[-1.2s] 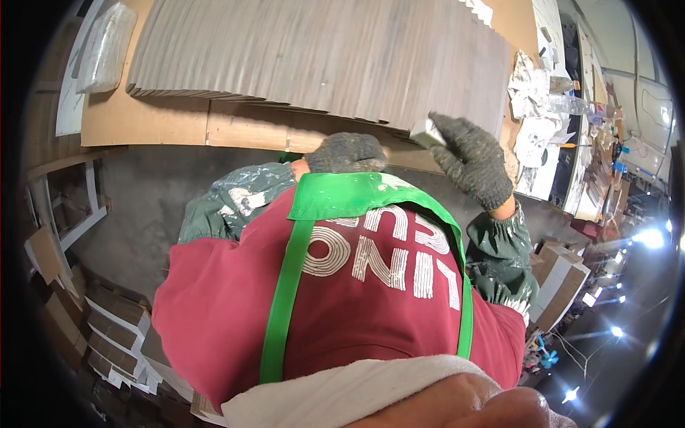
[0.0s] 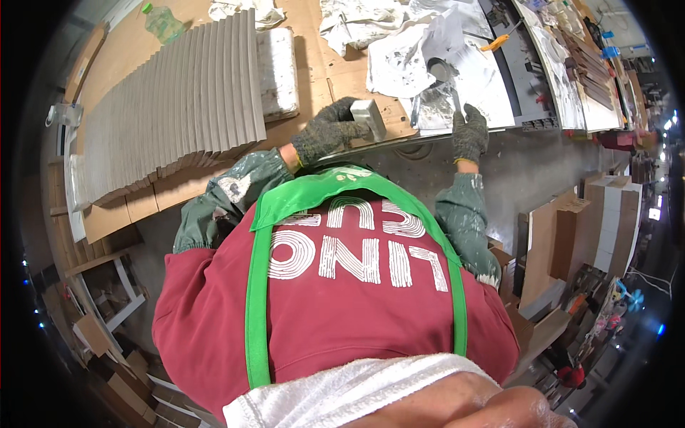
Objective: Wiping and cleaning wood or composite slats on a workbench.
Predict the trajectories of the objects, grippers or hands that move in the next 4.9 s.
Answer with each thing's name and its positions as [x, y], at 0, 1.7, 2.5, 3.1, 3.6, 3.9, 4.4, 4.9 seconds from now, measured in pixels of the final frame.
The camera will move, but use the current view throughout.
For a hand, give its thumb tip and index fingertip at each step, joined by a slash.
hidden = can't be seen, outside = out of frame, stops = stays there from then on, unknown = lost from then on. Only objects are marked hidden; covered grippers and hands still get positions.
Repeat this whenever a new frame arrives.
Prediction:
grey rectangular sponge block: [367, 118] [419, 79] [418, 79] [414, 80] stops
metal putty knife: [455, 96] [452, 69] [445, 76] [441, 78] [450, 72] stops
left hand: [364, 131]/[369, 108] [411, 72]/[413, 75] [410, 68]/[417, 71] [406, 73]/[414, 73] [403, 90]/[412, 75] [404, 88]/[413, 75] [400, 73]/[406, 72] [400, 72]/[408, 71]
right hand: [454, 113]/[462, 108] [466, 75]/[468, 71] [464, 76]/[461, 74] [456, 81]/[453, 78] [464, 77]/[462, 76] stops

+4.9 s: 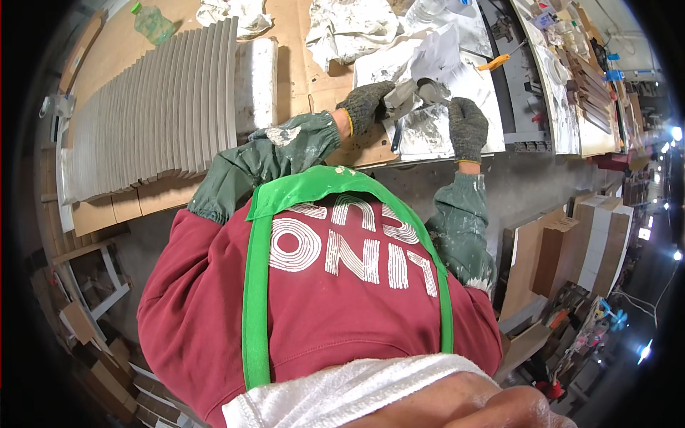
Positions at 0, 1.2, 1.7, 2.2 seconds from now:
left hand: [388, 90]/[397, 89] [394, 89]/[402, 93] [393, 92]/[402, 94] [396, 106]/[407, 100]

